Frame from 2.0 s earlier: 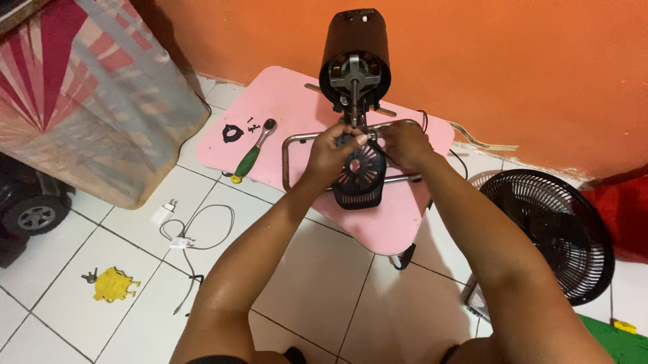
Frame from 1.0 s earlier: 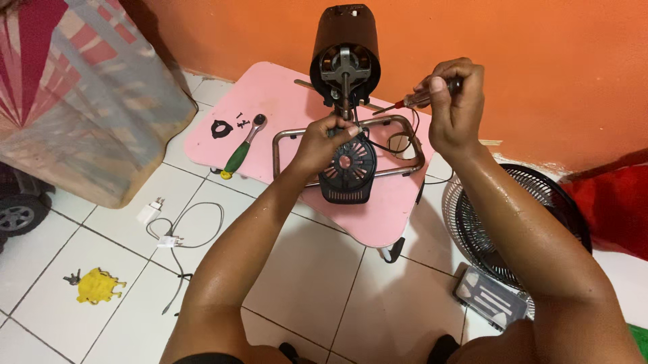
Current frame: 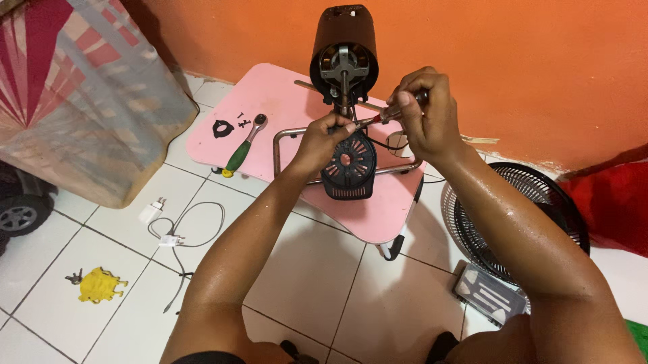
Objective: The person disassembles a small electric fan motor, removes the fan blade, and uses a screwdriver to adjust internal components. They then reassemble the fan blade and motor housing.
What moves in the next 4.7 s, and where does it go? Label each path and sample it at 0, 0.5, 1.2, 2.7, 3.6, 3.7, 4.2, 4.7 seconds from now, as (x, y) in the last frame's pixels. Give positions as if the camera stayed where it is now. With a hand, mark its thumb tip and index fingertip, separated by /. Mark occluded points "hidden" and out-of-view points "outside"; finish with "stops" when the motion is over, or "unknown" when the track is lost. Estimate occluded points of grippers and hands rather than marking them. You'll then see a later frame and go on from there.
red and clear handled screwdriver: (389, 114) (383, 118) (375, 122) (368, 95) (370, 84) (371, 70) (375, 79) (384, 74)
black vented plastic motor cover: (348, 167) (349, 167) (350, 168) (356, 168) stops
black fan motor on metal stand: (344, 54) (344, 53) (343, 56) (335, 62) (322, 51) (324, 51) (356, 44) (356, 39)
right hand: (405, 95)/(412, 88) (390, 109)/(400, 99) (377, 122)/(382, 110) (373, 101)/(380, 94) (373, 71)/(400, 66) (379, 74)/(385, 57) (381, 72)/(402, 57) (393, 69)/(403, 58)

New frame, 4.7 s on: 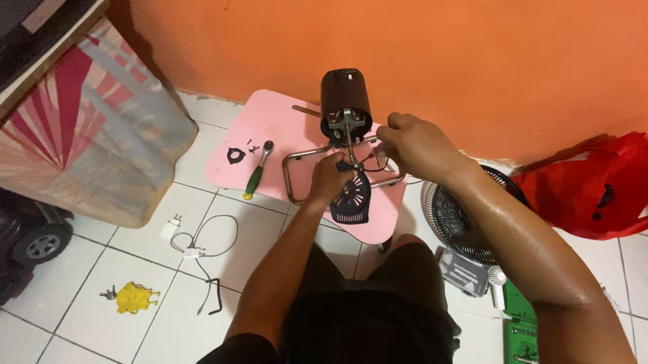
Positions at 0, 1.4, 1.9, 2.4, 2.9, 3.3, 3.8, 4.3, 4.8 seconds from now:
right hand: (379, 152)/(385, 142) (378, 167)/(379, 157) (381, 164)/(380, 157) (375, 165)/(383, 160) (376, 165)/(389, 167) (374, 159)/(387, 162) (378, 164)/(373, 157) (388, 167)/(380, 161) (374, 163)/(380, 161)

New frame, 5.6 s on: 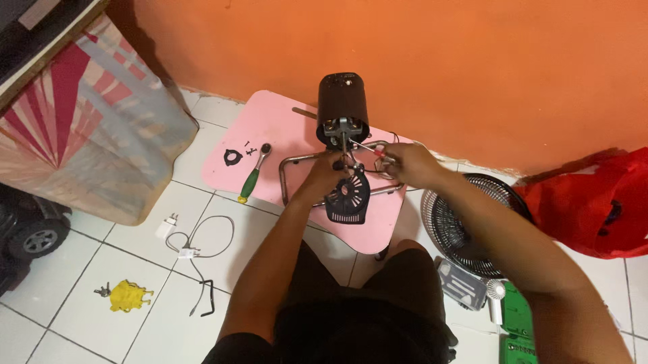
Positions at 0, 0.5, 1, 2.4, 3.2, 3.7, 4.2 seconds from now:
black vented plastic motor cover: (347, 197) (344, 201) (345, 202) (348, 190) (352, 191) (363, 193) (351, 179)
left hand: (352, 174)/(351, 166) (345, 179)/(347, 173) (350, 180)/(353, 173) (345, 168)/(344, 157) (339, 164)/(340, 156) (334, 190)/(343, 174) (337, 193)/(334, 177)
right hand: (388, 170)/(386, 159) (371, 175)/(371, 165) (370, 173)/(371, 168) (372, 178)/(368, 171) (370, 172)/(369, 170) (379, 166)/(380, 167) (379, 161)/(380, 165)

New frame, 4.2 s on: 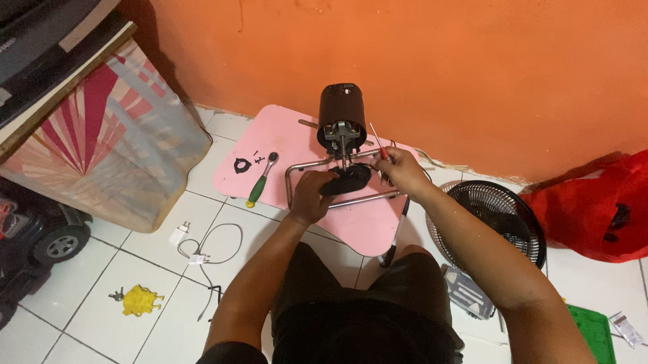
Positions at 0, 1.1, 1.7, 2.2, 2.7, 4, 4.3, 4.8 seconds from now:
red and clear handled screwdriver: (385, 155) (383, 159) (387, 158) (388, 155) (386, 166) (367, 168) stops
black vented plastic motor cover: (347, 180) (350, 185) (353, 195) (356, 200) (354, 199) (357, 199) (352, 199) (350, 202)
left hand: (335, 194)/(331, 178) (342, 196)/(332, 183) (324, 174)/(329, 164) (351, 174)/(353, 171) (351, 173)/(352, 170) (350, 171)/(349, 170) (351, 175)/(348, 169) (348, 178)/(345, 169)
right hand: (373, 162)/(375, 166) (372, 167)/(370, 163) (375, 169)/(377, 164) (384, 163)/(390, 145) (392, 173)/(387, 163) (369, 171)/(379, 157) (371, 158)/(386, 166) (372, 169)/(374, 160)

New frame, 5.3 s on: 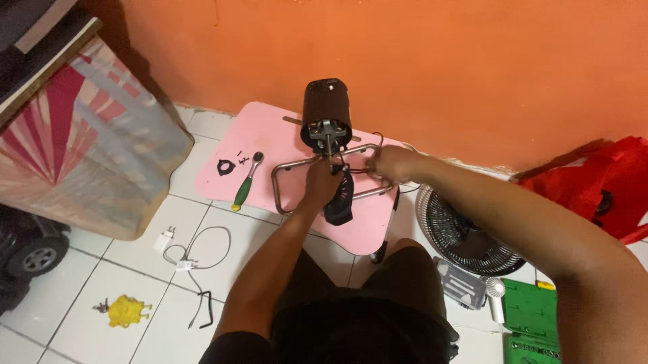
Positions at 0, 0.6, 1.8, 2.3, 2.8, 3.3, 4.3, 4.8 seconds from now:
red and clear handled screwdriver: (369, 170) (370, 173) (369, 164) (369, 158) (373, 157) (370, 154) (361, 162) hidden
left hand: (341, 172)/(340, 164) (341, 175)/(341, 167) (346, 173)/(342, 167) (345, 174)/(341, 166) (345, 174)/(342, 167) (346, 173)/(342, 164) (329, 180)/(325, 169) (299, 115)/(301, 118)
right hand: (369, 169)/(381, 179) (372, 175)/(373, 175) (376, 155)/(383, 151) (378, 161)/(375, 153) (376, 159)/(378, 145) (377, 148)/(380, 141) (378, 153)/(382, 151) (365, 167)/(363, 166)

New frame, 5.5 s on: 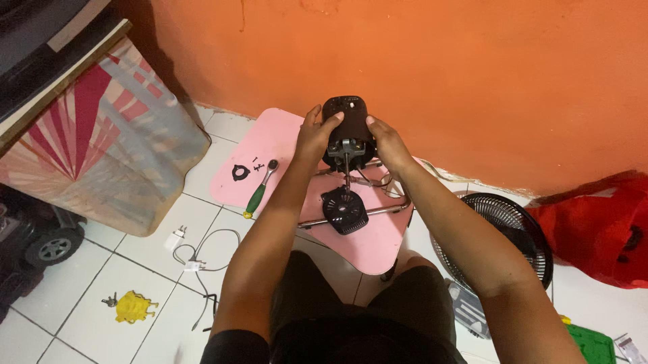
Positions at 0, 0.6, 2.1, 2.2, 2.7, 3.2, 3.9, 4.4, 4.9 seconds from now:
left hand: (341, 115)/(319, 107) (340, 116)/(320, 100) (351, 111)/(322, 101) (351, 109)/(326, 101) (353, 108)/(334, 98) (353, 117)/(328, 103) (354, 113)/(329, 102) (350, 115)/(335, 110) (352, 113)/(334, 114)
right hand: (373, 119)/(364, 119) (358, 149)/(366, 109) (378, 153)/(376, 108) (380, 157)/(387, 116) (367, 175)/(366, 182) (362, 166)/(359, 178) (364, 166)/(362, 177) (371, 187)/(371, 174) (372, 175)/(373, 175)

